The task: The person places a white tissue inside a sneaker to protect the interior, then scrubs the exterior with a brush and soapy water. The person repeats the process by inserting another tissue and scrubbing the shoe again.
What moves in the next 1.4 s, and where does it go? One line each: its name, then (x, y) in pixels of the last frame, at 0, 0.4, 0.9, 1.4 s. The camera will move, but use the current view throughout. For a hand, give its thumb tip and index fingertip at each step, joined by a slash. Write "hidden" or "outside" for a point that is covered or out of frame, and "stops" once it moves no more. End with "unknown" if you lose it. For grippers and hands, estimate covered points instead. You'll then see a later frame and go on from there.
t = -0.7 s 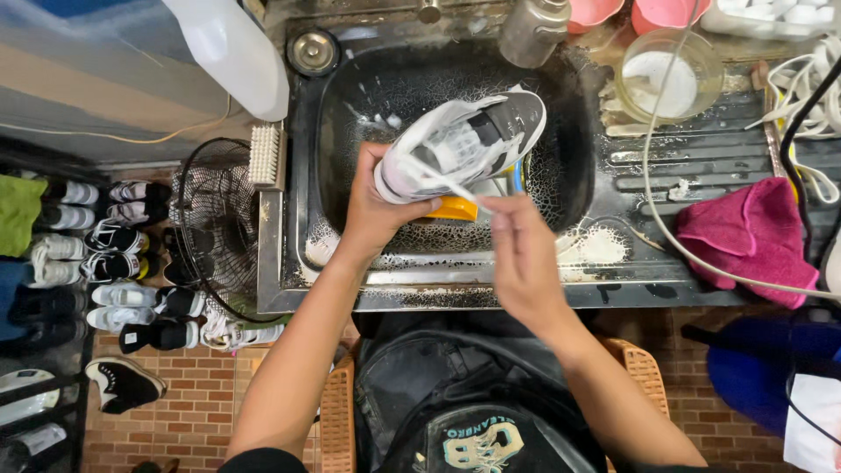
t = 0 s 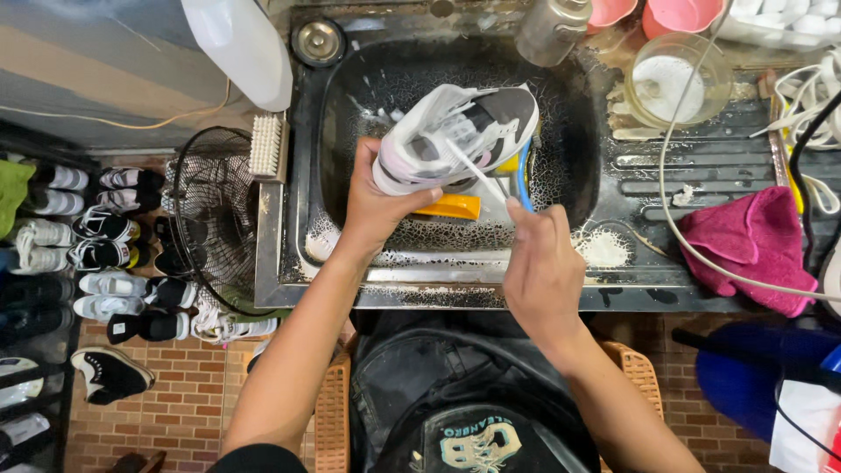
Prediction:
white toothbrush: (481, 176) (684, 102) (587, 146) (506, 182)
left hand: (441, 197)/(394, 164) (446, 196)/(402, 148) (438, 190)/(410, 161) (436, 195)/(417, 164)
right hand: (521, 234)/(507, 220) (701, 158)/(698, 144) (635, 193)/(621, 187) (531, 204)/(527, 199)

